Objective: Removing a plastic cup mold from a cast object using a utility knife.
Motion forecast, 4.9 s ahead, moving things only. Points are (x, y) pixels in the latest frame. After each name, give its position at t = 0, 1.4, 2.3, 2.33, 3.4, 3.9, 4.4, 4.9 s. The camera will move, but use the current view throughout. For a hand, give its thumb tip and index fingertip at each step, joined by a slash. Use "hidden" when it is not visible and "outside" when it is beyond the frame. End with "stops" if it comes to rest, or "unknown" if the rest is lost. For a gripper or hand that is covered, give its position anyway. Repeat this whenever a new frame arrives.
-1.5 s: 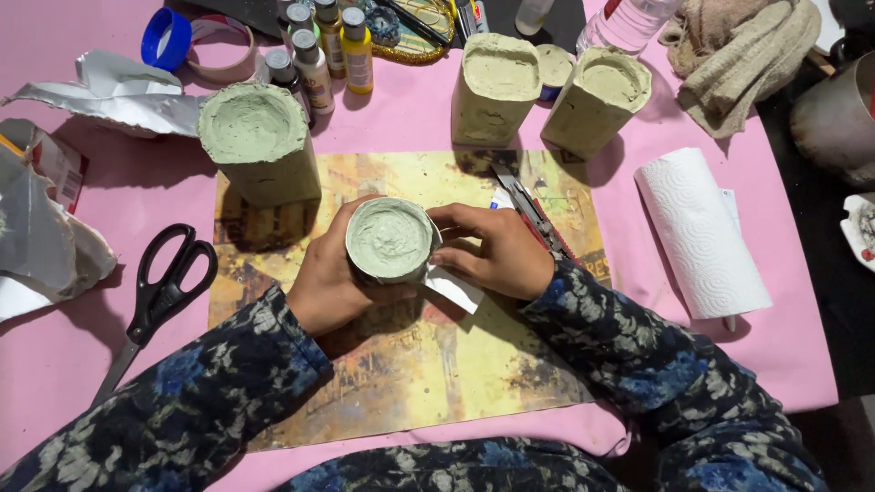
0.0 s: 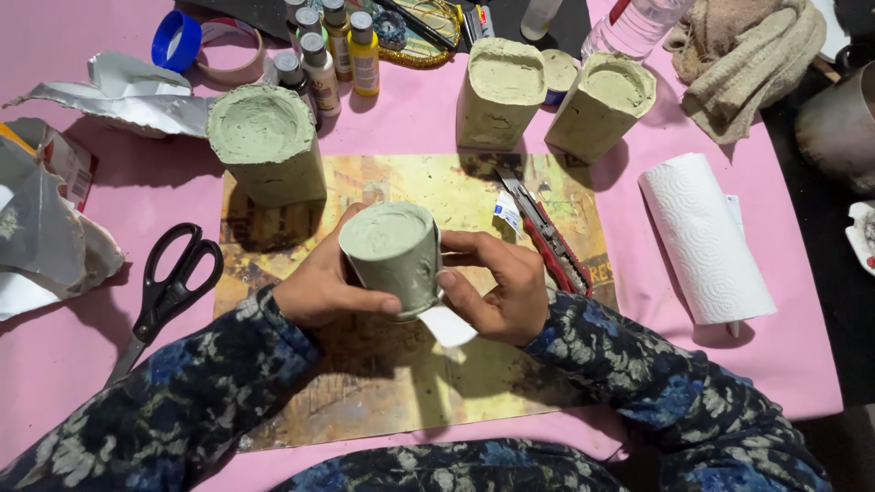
green cast in white plastic cup: (395, 254) (409, 229) (404, 222) stops
red and black utility knife: (547, 235) (544, 233) (490, 292) (490, 293) (484, 274) (480, 269) (476, 260) (469, 262)
left hand: (396, 306)/(395, 207) (431, 295)/(401, 281) (394, 281)/(398, 267) (394, 283)/(399, 267) (393, 283)/(401, 264) (394, 280)/(398, 268) (397, 278)/(393, 274) (395, 274)/(389, 274)
right hand: (444, 274)/(444, 237) (525, 257)/(565, 227) (490, 308)/(482, 286) (488, 308)/(483, 288) (479, 290)/(488, 275) (476, 284)/(483, 269) (482, 275)/(492, 259) (477, 275)/(482, 260)

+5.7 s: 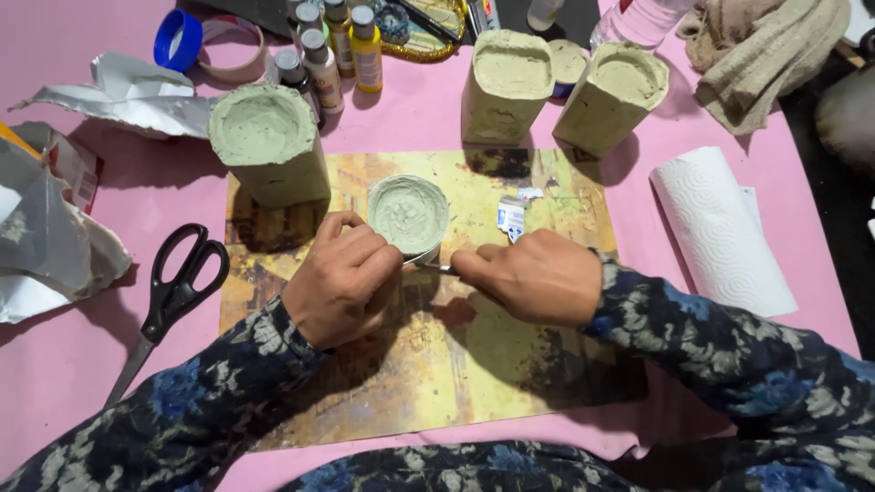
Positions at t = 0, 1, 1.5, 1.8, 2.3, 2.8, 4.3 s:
red and black utility knife: (462, 272) (481, 266) (465, 277) (465, 278) (454, 275) (439, 262) (515, 256)
left hand: (397, 271)/(390, 269) (388, 272)/(386, 271) (387, 269)/(381, 275) (390, 270)/(378, 278) (388, 278)/(383, 274) (384, 272)/(381, 266) (390, 289)/(393, 275)
right hand: (481, 283)/(469, 263) (487, 282)/(493, 266) (475, 293)/(480, 274) (475, 296)/(481, 277) (467, 298)/(472, 275) (449, 303)/(463, 269) (529, 278)/(525, 260)

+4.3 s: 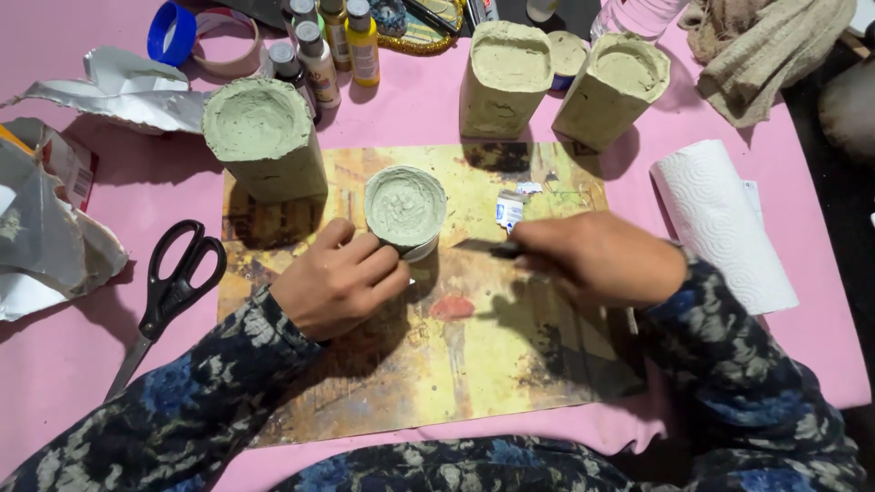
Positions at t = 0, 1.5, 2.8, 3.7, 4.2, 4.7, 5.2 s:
red and black utility knife: (514, 251) (515, 233) (488, 313) (498, 278) (495, 283) (480, 262) (476, 252)
left hand: (387, 285)/(390, 271) (388, 275)/(418, 244) (419, 285)/(387, 261) (386, 260)/(362, 241) (391, 274)/(380, 249) (397, 259)/(382, 250) (416, 273)/(357, 156)
right hand: (527, 273)/(523, 256) (499, 242)/(510, 232) (437, 335)/(444, 225) (452, 280)/(451, 240) (446, 287)/(452, 255) (463, 256)/(479, 266) (469, 265)/(469, 249)

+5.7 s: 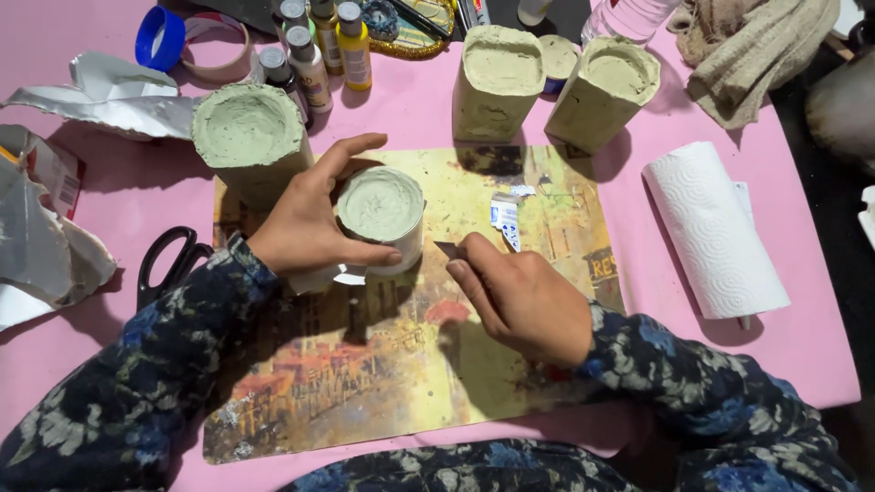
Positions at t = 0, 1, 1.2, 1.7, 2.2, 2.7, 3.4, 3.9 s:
green cast in white plastic cup: (381, 219) (384, 217) (383, 216) (380, 214) (392, 230) stops
red and black utility knife: (457, 254) (431, 230) (429, 230) (442, 216) (477, 376) (487, 285) (463, 273) (454, 278)
left hand: (394, 256)/(385, 139) (400, 250)/(392, 161) (399, 250)/(393, 162) (394, 239)/(387, 158) (393, 245)/(400, 177) stops
right hand: (455, 273)/(469, 265) (425, 246)/(444, 243) (424, 247)/(440, 242) (439, 230)/(455, 236) (463, 357)/(458, 368) (479, 316)/(468, 257) (458, 298)/(455, 219) (449, 308)/(444, 230)

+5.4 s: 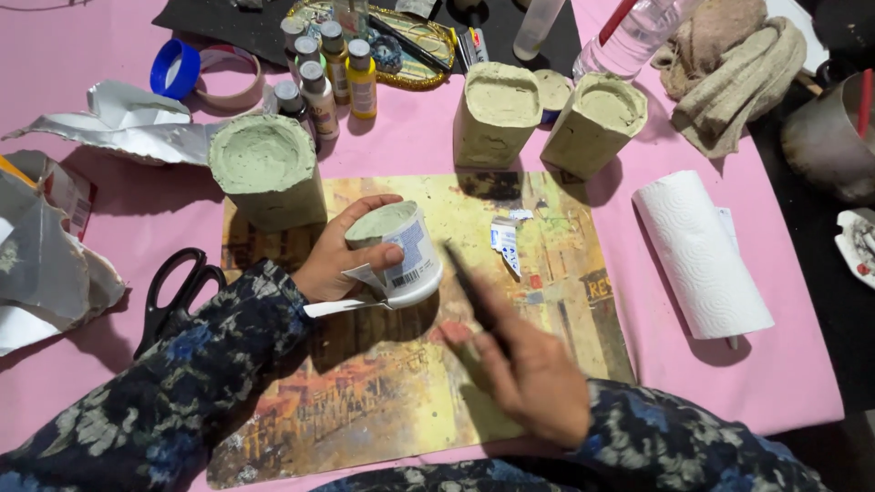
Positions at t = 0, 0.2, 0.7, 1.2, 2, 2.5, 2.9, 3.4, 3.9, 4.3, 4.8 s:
red and black utility knife: (488, 317) (515, 292) (443, 263) (427, 253) (425, 254) (424, 253) (428, 266) (437, 291) (453, 276) (431, 251) (431, 255)
left hand: (394, 252)/(400, 205) (396, 264)/(403, 204) (390, 270)/(405, 205) (393, 272)/(406, 205) stops
right hand: (469, 346)/(468, 276) (514, 303)/(513, 268) (436, 274)/(447, 263) (427, 268)/(442, 268) (426, 268)/(444, 265) (426, 271)/(443, 259) (428, 285)/(447, 278) (436, 314)/(454, 304) (456, 298)/(470, 289) (432, 271)/(452, 267) (432, 275)/(448, 269)

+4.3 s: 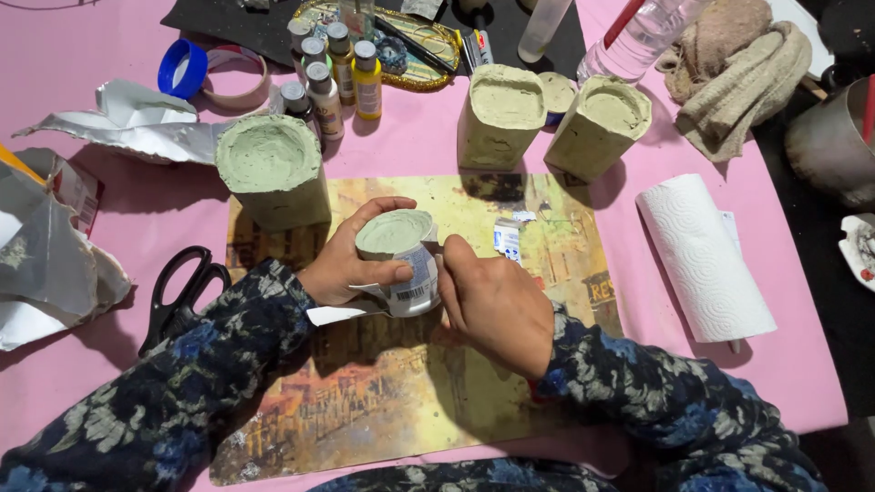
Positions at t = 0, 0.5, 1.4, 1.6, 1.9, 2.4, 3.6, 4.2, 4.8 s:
red and black utility knife: (436, 250) (436, 254) (439, 281) (441, 287) (442, 294) (448, 311) (436, 255) (435, 265) (439, 276)
right hand: (437, 270)/(457, 266) (438, 274)/(453, 268) (437, 304)/(455, 292) (440, 310)/(457, 298) (440, 315)/(456, 306) (441, 329)/(462, 319) (434, 273)/(449, 271) (433, 286)/(452, 279) (436, 297)/(454, 288)

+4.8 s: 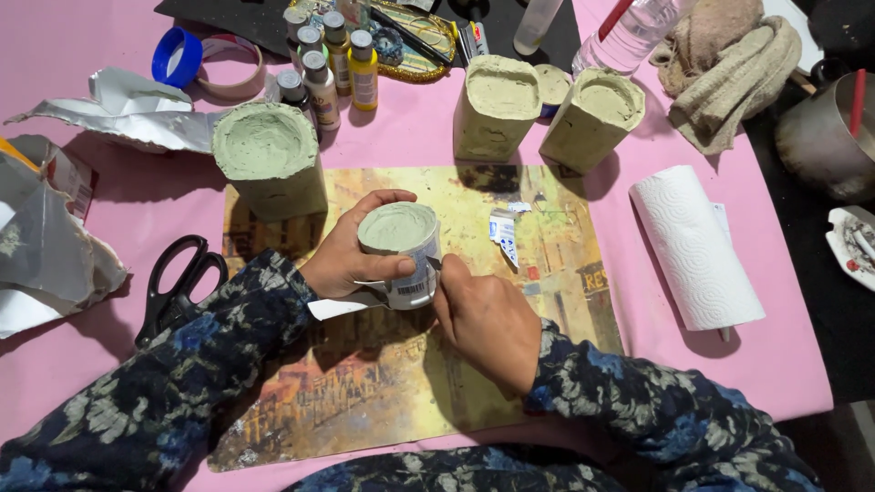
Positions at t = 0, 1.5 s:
red and black utility knife: (436, 265) (444, 299)
right hand: (433, 286)/(451, 277) (438, 320)/(458, 307)

